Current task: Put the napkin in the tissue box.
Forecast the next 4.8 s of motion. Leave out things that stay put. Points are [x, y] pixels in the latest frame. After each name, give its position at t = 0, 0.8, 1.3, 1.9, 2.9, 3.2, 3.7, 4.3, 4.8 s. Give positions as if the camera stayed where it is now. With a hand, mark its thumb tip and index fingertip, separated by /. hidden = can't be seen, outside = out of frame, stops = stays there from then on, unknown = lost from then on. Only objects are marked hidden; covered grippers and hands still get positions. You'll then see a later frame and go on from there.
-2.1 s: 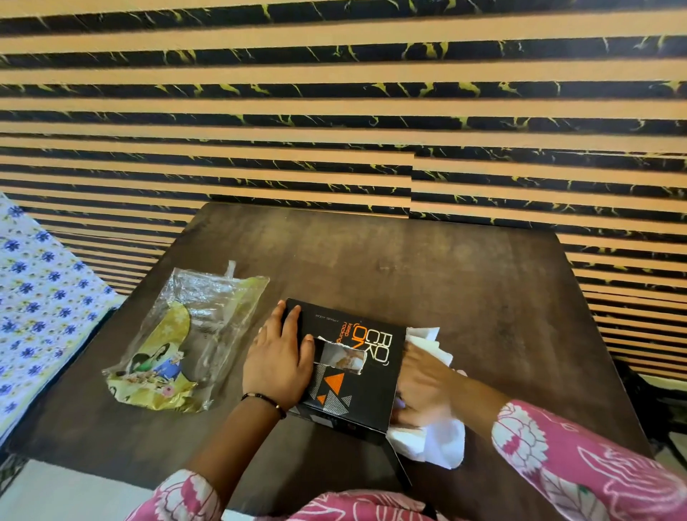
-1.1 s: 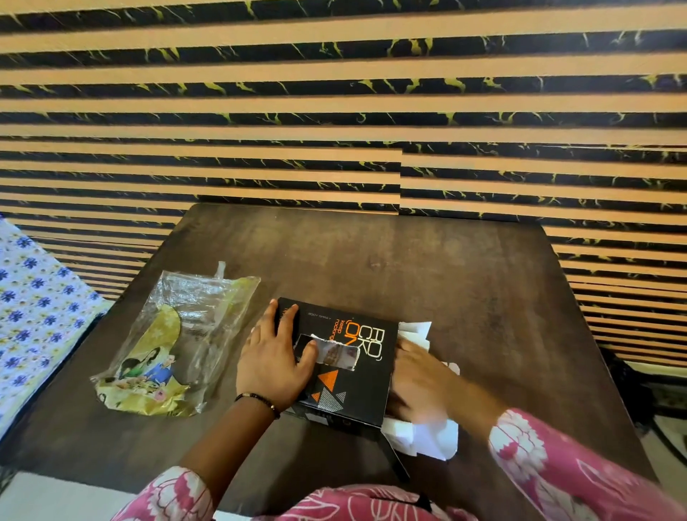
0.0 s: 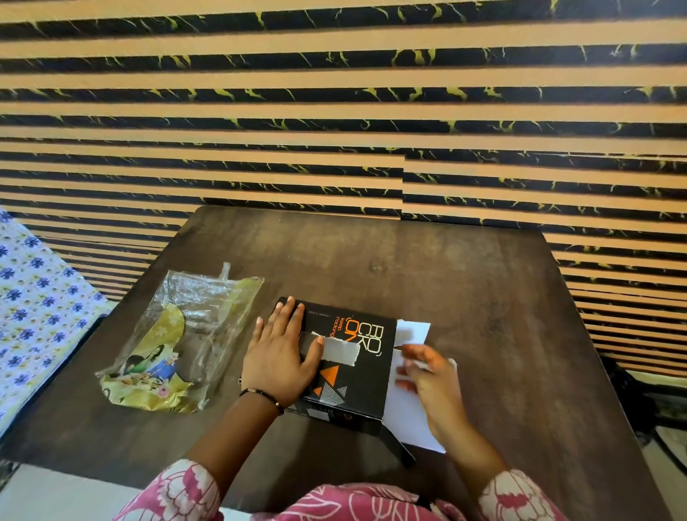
black tissue box with orange triangles: [331, 361] [320, 357] [317, 359] [319, 360] [317, 360] [314, 357] [326, 360] [353, 276] [356, 218]
left hand: [319, 337]/[301, 299] [406, 389]/[413, 340] [396, 388]/[408, 355] [398, 382]/[395, 324] [380, 365]/[384, 318] [379, 354]/[388, 315] [309, 366]/[312, 330] [346, 267]/[347, 241] [355, 211]/[350, 192]
right hand: [407, 365]/[399, 349] [426, 390]/[400, 366] [450, 377]/[450, 362] [409, 369]/[413, 343] [374, 353]/[390, 327] [370, 355]/[388, 322] [340, 363]/[369, 352] [368, 280]/[388, 268] [369, 212]/[381, 197]

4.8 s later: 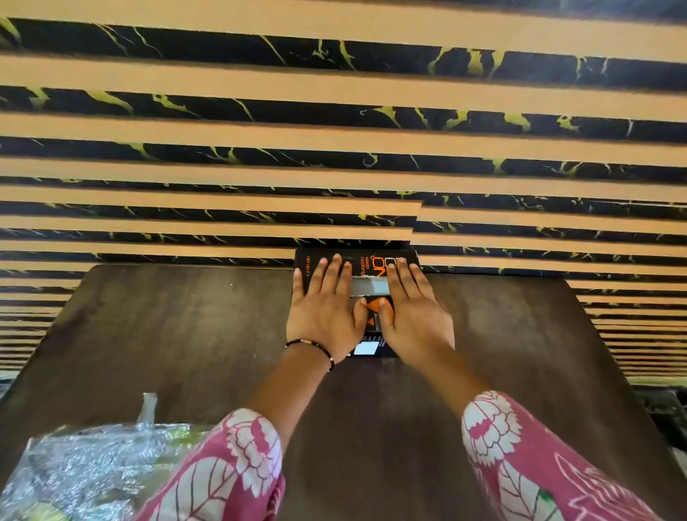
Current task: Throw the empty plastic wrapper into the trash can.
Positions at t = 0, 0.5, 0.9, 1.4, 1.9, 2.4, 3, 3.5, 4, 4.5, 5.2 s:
clear plastic wrapper with yellow print: [97, 481] [97, 481] [97, 481] [149, 497] [311, 468] [313, 454] [328, 481] [334, 488] outside outside outside
left hand: [361, 293]/[346, 256] [360, 280]/[347, 243] [303, 464]/[275, 400] outside outside outside outside outside outside outside outside
right hand: [384, 296]/[391, 261] [380, 279]/[388, 248] [369, 430]/[368, 391] outside outside outside outside outside outside outside outside

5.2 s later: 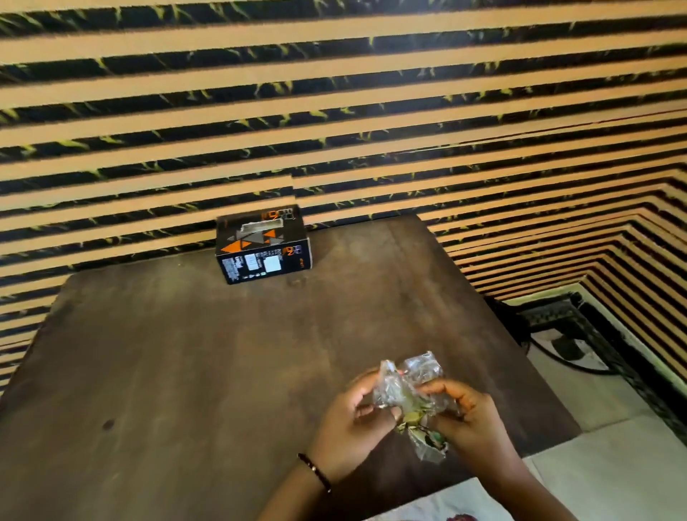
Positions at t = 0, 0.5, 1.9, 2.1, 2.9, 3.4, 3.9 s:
clear plastic wrapper with yellow print: [411, 402] [681, 391] outside outside [601, 265] [514, 305] [488, 328]
left hand: [407, 414]/[400, 376] outside/[675, 382] outside outside [571, 259]/[545, 271] [504, 317]/[485, 321] [500, 334]/[483, 335]
right hand: [421, 424]/[411, 396] outside outside outside [598, 267]/[599, 259] [524, 309]/[523, 300] [492, 333]/[481, 327]

